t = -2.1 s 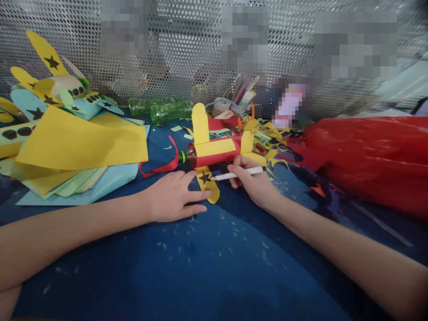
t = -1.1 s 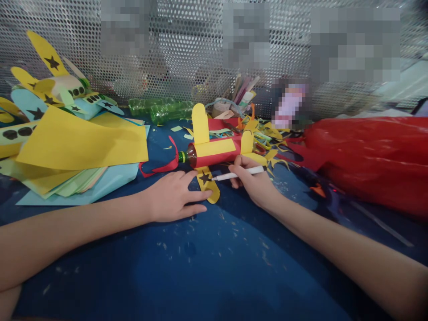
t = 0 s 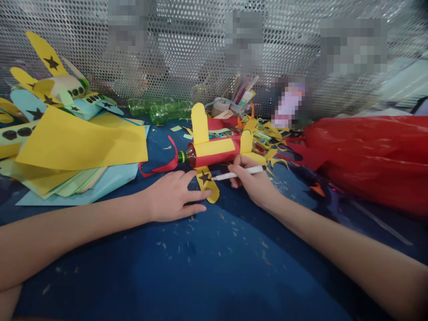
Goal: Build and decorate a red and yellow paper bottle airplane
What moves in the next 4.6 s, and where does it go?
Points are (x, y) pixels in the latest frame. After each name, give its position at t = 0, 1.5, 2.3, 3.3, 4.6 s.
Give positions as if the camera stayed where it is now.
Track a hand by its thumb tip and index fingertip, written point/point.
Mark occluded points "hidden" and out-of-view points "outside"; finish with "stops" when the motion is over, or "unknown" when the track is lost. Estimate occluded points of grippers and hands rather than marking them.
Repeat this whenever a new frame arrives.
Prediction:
red and yellow bottle airplane: (214, 152) (211, 151) (193, 149) stops
white marker pen: (237, 173) (283, 150) (252, 147) (248, 151) (269, 155)
left hand: (205, 209)/(209, 194) (201, 193)/(200, 166) (204, 198)/(203, 181) (270, 185)/(285, 185) (222, 146)/(222, 134)
right hand: (227, 165)/(237, 173) (275, 131)/(270, 135) (237, 155)/(242, 142) (235, 156)/(237, 143) (268, 140)/(256, 149)

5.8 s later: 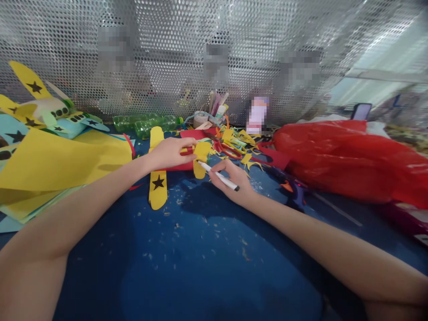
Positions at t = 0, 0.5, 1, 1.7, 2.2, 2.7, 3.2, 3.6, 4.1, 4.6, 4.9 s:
right hand: (210, 173)/(213, 176) (212, 171)/(217, 174) (216, 170)/(221, 173) (209, 172)/(215, 174) (211, 169)/(216, 171) (215, 173)/(220, 175) (215, 174)/(221, 176) (211, 174)/(216, 176) (208, 173)/(213, 176) (215, 171)/(220, 172) (216, 169)/(220, 170)

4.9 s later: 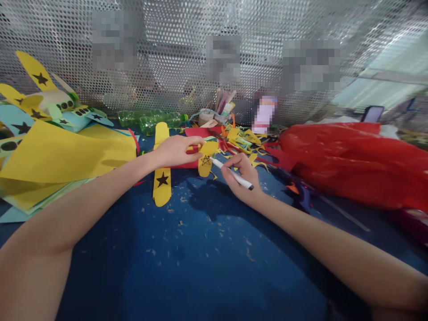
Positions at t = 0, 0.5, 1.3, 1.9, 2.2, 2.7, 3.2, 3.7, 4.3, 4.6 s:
right hand: (222, 167)/(227, 169) (219, 167)/(223, 169) (219, 168)/(223, 169) (219, 168)/(224, 169) (220, 168)/(224, 169) (220, 168)/(225, 170) (217, 174)/(222, 177) (215, 171)/(221, 172) stops

